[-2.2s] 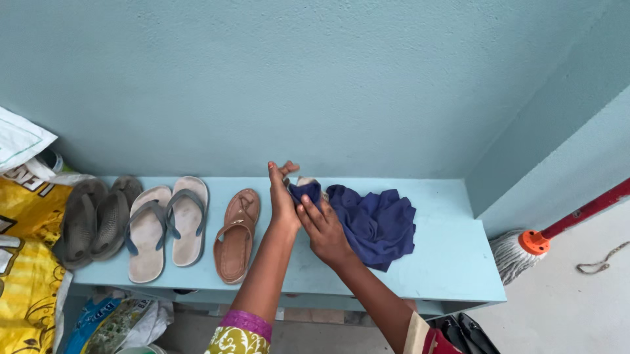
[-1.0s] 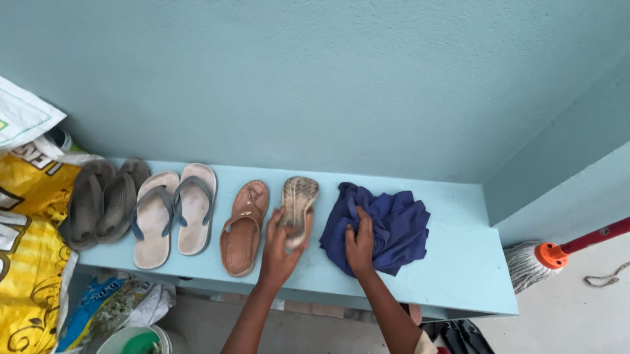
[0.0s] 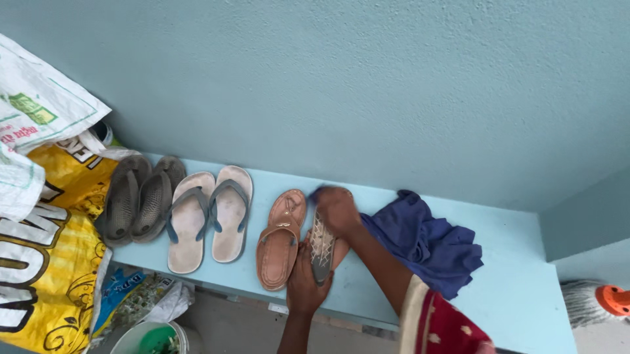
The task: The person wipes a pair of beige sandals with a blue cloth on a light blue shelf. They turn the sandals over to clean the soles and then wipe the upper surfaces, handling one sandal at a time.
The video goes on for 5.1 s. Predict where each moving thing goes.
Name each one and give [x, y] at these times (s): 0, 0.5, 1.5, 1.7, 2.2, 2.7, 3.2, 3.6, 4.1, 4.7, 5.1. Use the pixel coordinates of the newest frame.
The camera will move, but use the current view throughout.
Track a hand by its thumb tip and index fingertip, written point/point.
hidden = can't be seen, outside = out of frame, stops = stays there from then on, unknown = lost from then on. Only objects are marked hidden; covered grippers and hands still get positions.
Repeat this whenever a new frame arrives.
blue cloth: [425, 242] [422, 254] [419, 247] [415, 251] [419, 250] [464, 256] [480, 260] [474, 259] [438, 252] [437, 260] [434, 253]
beige sandal: [324, 238] [326, 237] [325, 233] [325, 233] [324, 236] [333, 235] [357, 209] [365, 197] [364, 169] [362, 193] [359, 182]
left hand: [331, 273]/[306, 244] [331, 271]/[307, 244] [331, 270]/[307, 240] [330, 270]/[308, 241] [330, 271]/[308, 243] [335, 274]/[307, 243] [368, 217]/[334, 185] [378, 187]/[343, 159] [365, 170]/[358, 148] [372, 170]/[346, 158] [361, 162]/[340, 162]
right hand: [323, 208]/[323, 202] [327, 237]/[329, 214] [341, 192]/[350, 185] [330, 220]/[344, 206] [325, 207]/[332, 189] [391, 260]/[395, 240] [403, 262]/[409, 243] [398, 256]/[403, 247] [367, 183]/[375, 163] [373, 207]/[380, 182] [367, 223]/[373, 191]

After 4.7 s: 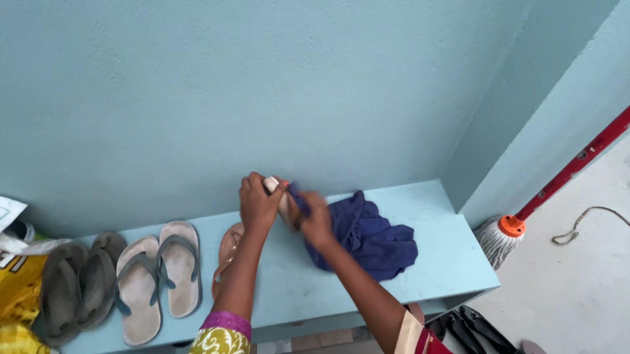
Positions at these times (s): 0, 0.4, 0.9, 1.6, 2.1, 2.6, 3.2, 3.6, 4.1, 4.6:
beige sandal: [285, 204] [281, 196] [285, 200] [275, 215] [281, 218] [277, 222] [295, 233] [293, 233] [285, 239] [293, 230]
left hand: [286, 182]/[263, 180] [275, 179]/[260, 185] [278, 179]/[253, 184] [265, 210]/[264, 199] [277, 200]/[269, 196] [257, 211]/[252, 212] [282, 236]/[278, 236] [263, 228]/[287, 223] [252, 235]/[284, 230] [256, 239]/[283, 232]
right hand: [303, 214]/[301, 191] [302, 229]/[297, 200] [311, 237]/[306, 215] [315, 206]/[313, 189] [299, 215]/[290, 200] [326, 231]/[314, 210] [332, 235]/[334, 212] [320, 217]/[320, 201] [296, 239]/[293, 219] [284, 253]/[278, 240]

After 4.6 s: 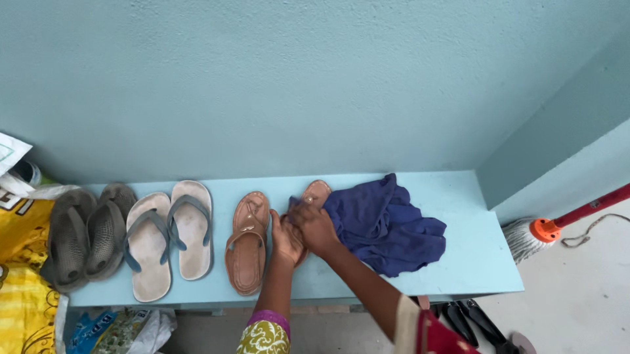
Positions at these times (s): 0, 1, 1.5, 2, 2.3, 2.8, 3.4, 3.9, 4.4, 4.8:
blue cloth: [386, 226] [387, 227] [393, 230] [396, 231] [409, 228] [399, 242] [395, 232] [380, 235] stops
beige sandal: [308, 204] [300, 219] [302, 215] [307, 212] [318, 187] [306, 186] [291, 185] [289, 189] [281, 175] [289, 191]
left hand: [269, 208]/[297, 204] [271, 210]/[297, 204] [272, 209]/[297, 202] [306, 206]/[311, 201] [295, 180]/[312, 183] [289, 170]/[305, 169] [272, 141]/[273, 151] [274, 146]/[279, 151] [257, 147]/[276, 147] [260, 150]/[269, 149]
right hand: [298, 226]/[293, 213] [314, 208]/[315, 186] [317, 218]/[318, 191] [355, 204]/[358, 190] [349, 183]/[352, 159] [313, 207]/[303, 183] [314, 174]/[311, 150] [311, 208]/[309, 180] [300, 218]/[290, 190] [321, 202]/[316, 180]

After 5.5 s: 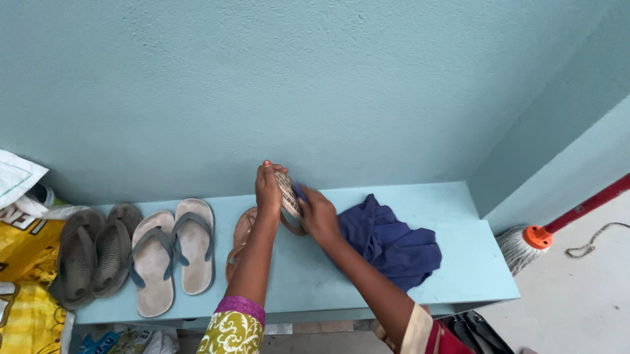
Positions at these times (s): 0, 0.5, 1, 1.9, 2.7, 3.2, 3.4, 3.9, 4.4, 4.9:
blue cloth: [386, 244] [373, 235] [371, 237] [371, 247] stops
beige sandal: [288, 199] [297, 221] [295, 217] [297, 210] [308, 200] [309, 199] [307, 201] [302, 205] [313, 196] [307, 198]
left hand: [267, 166]/[282, 171] [271, 162]/[288, 159] [281, 161]/[297, 164] [268, 168]/[270, 173] [282, 164]/[296, 157] [287, 163]/[295, 155] [293, 163]/[299, 155] [302, 165]/[298, 157] [293, 163]/[300, 162] [286, 163]/[292, 163]
right hand: [302, 200]/[302, 187] [293, 170]/[291, 160] [297, 182]/[298, 163] [313, 237]/[324, 221] [293, 214]/[295, 188] [295, 226]/[295, 204] [303, 195]/[300, 181] [313, 186]/[309, 179] [297, 209]/[294, 194] [293, 224]/[291, 200]

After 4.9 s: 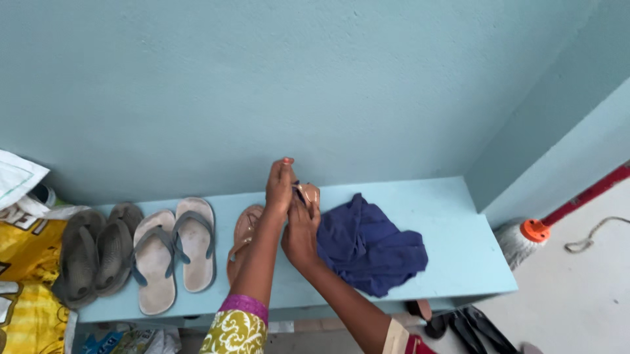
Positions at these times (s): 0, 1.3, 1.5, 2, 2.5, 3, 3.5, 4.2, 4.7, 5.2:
blue cloth: [370, 244] [370, 243] [370, 242] [383, 245] [382, 245] [380, 248] [393, 250] [400, 251] [399, 251] [394, 249]
beige sandal: [307, 196] [302, 196] [305, 193] [308, 192] [296, 195] [300, 188] [288, 207] [299, 219] stops
beige sandal: [242, 244] [242, 244] [242, 244] [242, 244] [242, 244] [242, 244] [242, 244] [242, 244] [269, 245] [275, 234]
left hand: [287, 161]/[292, 161] [296, 166]/[306, 169] [293, 167]/[301, 167] [291, 168]/[302, 165] [283, 168]/[292, 165] [290, 161]/[275, 163] [257, 182]/[251, 187] [267, 205]/[252, 198] [268, 214]/[258, 199] [260, 194]/[247, 178]
right hand: [294, 222]/[291, 198] [285, 234]/[291, 198] [298, 235]/[305, 209] [327, 218]/[333, 194] [327, 214]/[329, 201] [315, 239]/[315, 222] [360, 223]/[366, 207] [371, 241]/[379, 225] [370, 240]/[376, 223] [364, 219]/[374, 203]

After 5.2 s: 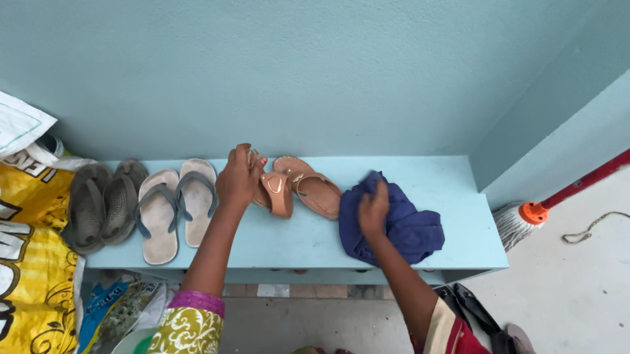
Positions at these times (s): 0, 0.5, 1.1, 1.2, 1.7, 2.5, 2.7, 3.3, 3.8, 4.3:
blue cloth: [392, 224] [361, 221] [369, 223] [375, 228] [347, 220] [340, 220] [342, 224] [341, 226] [342, 226] [352, 222]
beige sandal: [273, 189] [266, 186] [270, 195] [272, 199] [264, 199] [263, 187] [273, 191] [278, 185] [265, 180] [272, 206]
left hand: [262, 160]/[249, 144] [263, 157]/[250, 149] [268, 166]/[262, 157] [263, 165]/[261, 152] [259, 157]/[266, 151] [266, 155]/[269, 148] [262, 155]/[263, 145] [274, 154]/[269, 147] [267, 152]/[258, 151] [268, 168]/[268, 159]
right hand: [364, 194]/[375, 179] [290, 236]/[287, 215] [295, 207]/[290, 188] [301, 203]/[298, 184] [273, 187]/[270, 168] [272, 216]/[261, 193] [285, 235]/[270, 220] [268, 210]/[274, 188] [263, 220]/[266, 197] [288, 178]/[279, 160]

